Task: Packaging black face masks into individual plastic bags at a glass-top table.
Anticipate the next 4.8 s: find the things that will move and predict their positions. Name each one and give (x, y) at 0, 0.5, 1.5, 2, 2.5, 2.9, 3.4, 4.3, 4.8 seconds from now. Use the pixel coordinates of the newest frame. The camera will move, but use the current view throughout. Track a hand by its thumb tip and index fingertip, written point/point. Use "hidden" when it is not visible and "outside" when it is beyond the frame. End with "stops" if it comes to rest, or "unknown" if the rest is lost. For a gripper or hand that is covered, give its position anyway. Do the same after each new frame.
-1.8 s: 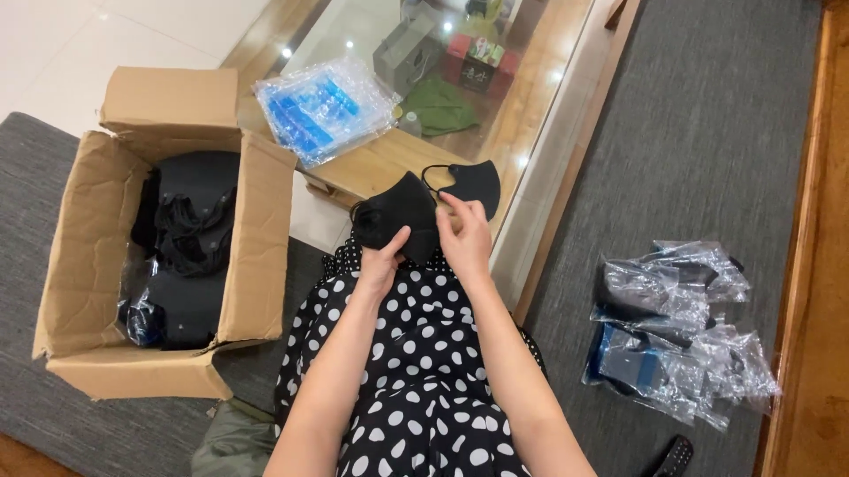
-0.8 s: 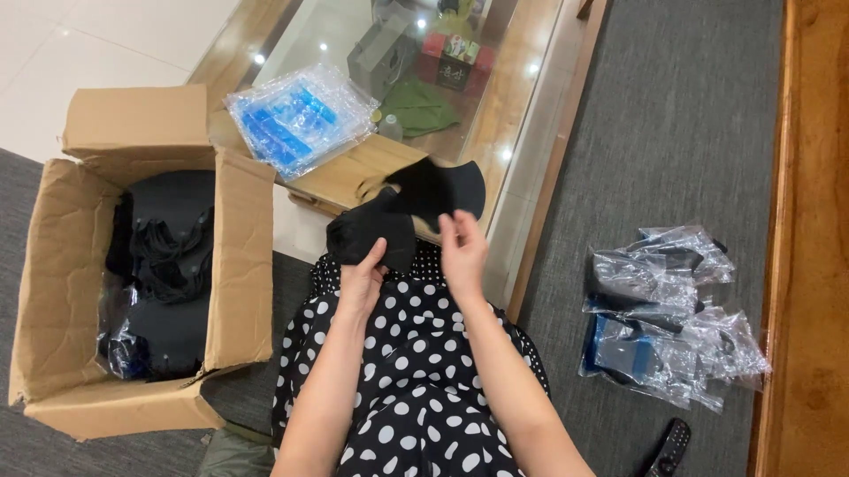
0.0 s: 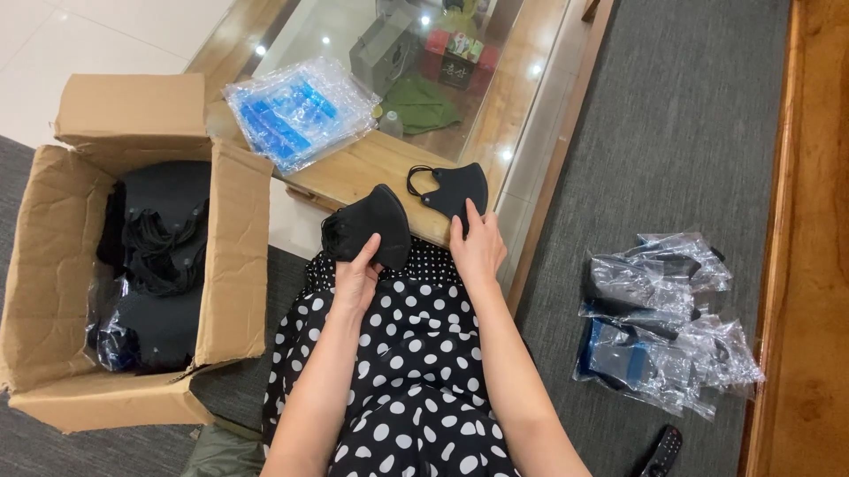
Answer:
black face mask: hidden hidden (372, 239) (372, 232) (454, 194) stops
right hand: (459, 218)/(468, 203) (458, 218)/(468, 203) (399, 228)/(403, 225) (406, 244)/(407, 239) (471, 218)/(473, 215) (472, 218)/(479, 211) (470, 212)/(488, 196) (461, 217)/(474, 200) (414, 215)/(416, 196)

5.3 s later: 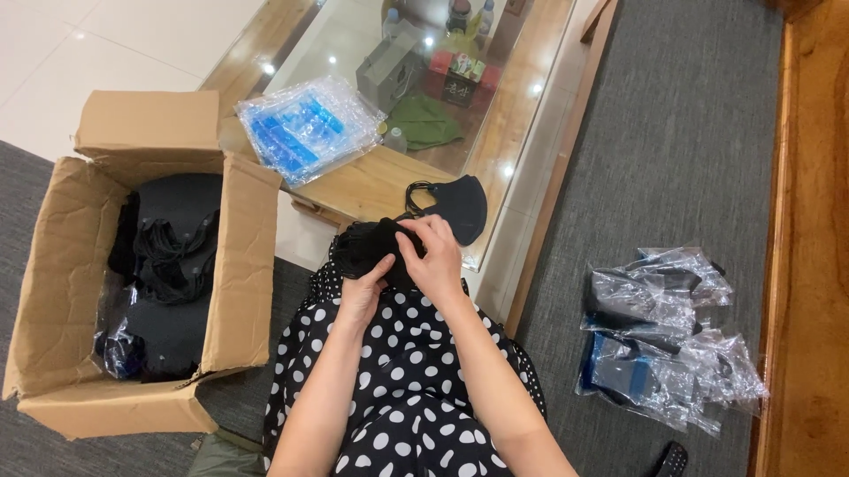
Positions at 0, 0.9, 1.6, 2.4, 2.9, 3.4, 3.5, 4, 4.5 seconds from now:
black face mask: (374, 246) (422, 205) (454, 205) (456, 205) (456, 205) (456, 205) (456, 205) hidden hidden
black face mask: hidden hidden hidden hidden (373, 248) (366, 238) (367, 238) (449, 200) (456, 205)
left hand: (395, 258)/(377, 240) (384, 254)/(370, 241) (378, 253)/(366, 242) (389, 255)/(374, 240) (397, 264)/(379, 244) (383, 252)/(370, 240) (385, 258)/(371, 243) (380, 256)/(367, 243) (377, 258)/(366, 246)
right hand: (400, 233)/(399, 224) (443, 232)/(446, 230) (470, 229)/(484, 214) (429, 231)/(425, 220) (400, 231)/(401, 220) (399, 257)/(400, 250) (401, 256)/(401, 248) (465, 225)/(473, 220) (469, 229)/(483, 213)

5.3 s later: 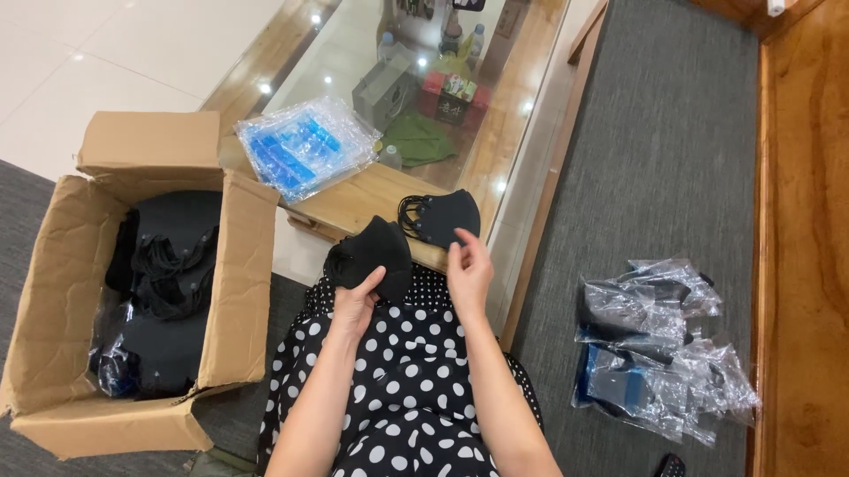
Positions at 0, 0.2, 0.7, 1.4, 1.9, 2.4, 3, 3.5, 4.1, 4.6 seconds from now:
black face mask: hidden hidden (373, 263) (370, 259) (453, 217) (453, 222) stops
right hand: (455, 248)/(456, 232) (413, 249)/(416, 231) (395, 254)/(396, 233) (402, 276)/(402, 270) (463, 243)/(465, 241) (462, 243)/(481, 231) (458, 243)/(480, 224) (395, 257)/(396, 229) (397, 267)/(402, 255) (399, 265)/(399, 260)

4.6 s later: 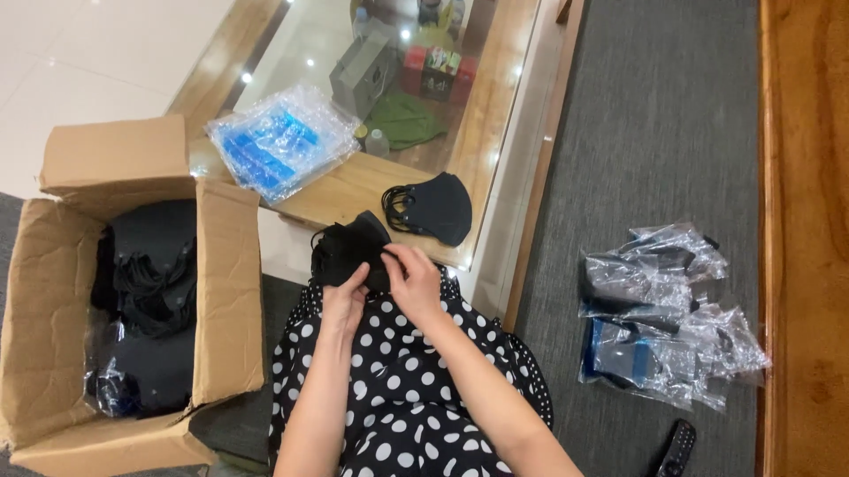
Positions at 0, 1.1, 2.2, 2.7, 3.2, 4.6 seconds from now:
black face mask: (353, 253) (434, 205) (434, 206) (434, 206) (434, 206) hidden
black face mask: hidden hidden hidden (345, 251) (345, 246) (431, 206)
left hand: (367, 261)/(356, 257) (360, 267)/(347, 256) (375, 264)/(362, 254) (360, 257)/(348, 249) (357, 266)/(344, 256) (349, 263)/(338, 256)
right hand: (384, 254)/(383, 249) (447, 222)/(468, 204) (373, 225)/(375, 207) (372, 261)/(376, 252) (375, 262)/(377, 260) (447, 229)/(453, 212)

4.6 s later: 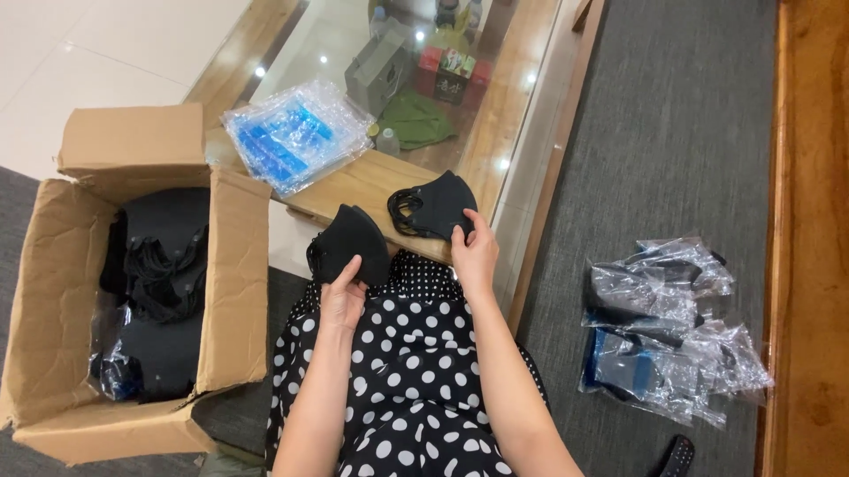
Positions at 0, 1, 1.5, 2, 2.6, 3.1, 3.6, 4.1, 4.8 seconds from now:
black face mask: hidden (350, 251) (347, 249) (367, 234) (445, 209) stops
left hand: (357, 259)/(347, 251) (371, 266)/(357, 252) (365, 256)/(350, 252) (362, 265)/(351, 255) (358, 265)/(345, 254) (357, 265)/(346, 255) (363, 263)/(347, 248) (375, 267)/(359, 255) (364, 265)/(352, 253)
right hand: (457, 230)/(463, 213) (366, 237)/(366, 216) (368, 258)/(370, 250) (397, 249)/(400, 242) (461, 231)/(475, 216) (455, 233)/(464, 217) (396, 233)/(393, 223) (367, 242)/(368, 234) (385, 260)/(384, 253)

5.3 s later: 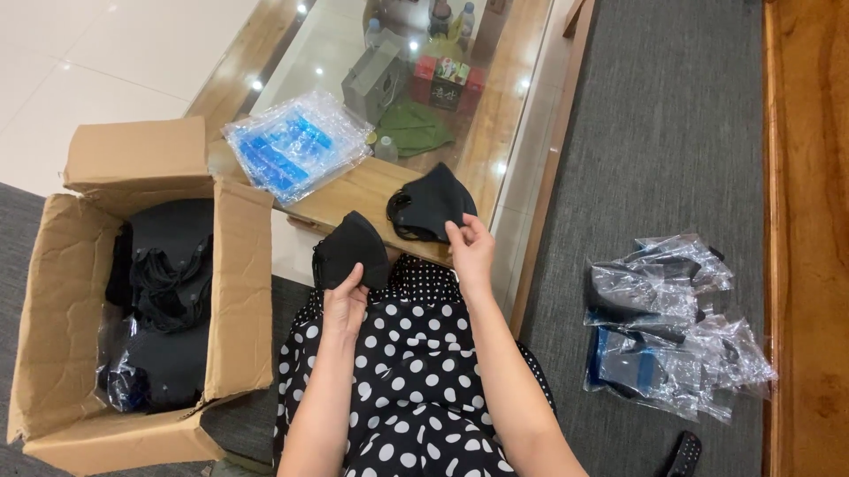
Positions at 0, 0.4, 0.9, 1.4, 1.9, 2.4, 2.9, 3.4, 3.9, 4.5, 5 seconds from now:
black face mask: hidden hidden hidden hidden (352, 258) (354, 249) (399, 210) (443, 212) stops
left hand: (359, 267)/(347, 256) (359, 270)/(347, 259) (361, 269)/(349, 259) (366, 267)/(355, 255) (376, 270)/(361, 260) (365, 269)/(353, 258) (358, 268)/(342, 255) (358, 269)/(345, 257) (359, 270)/(344, 258) (365, 268)/(351, 255) (378, 267)/(361, 262)
right hand: (451, 226)/(457, 219) (453, 222)/(469, 202) (430, 227)/(435, 203) (408, 231)/(412, 198) (366, 245)/(370, 239) (380, 263)/(382, 258) (422, 231)/(425, 226) (458, 232)/(469, 222) (456, 230)/(459, 219) (451, 232)/(456, 218) (376, 247)/(370, 230)

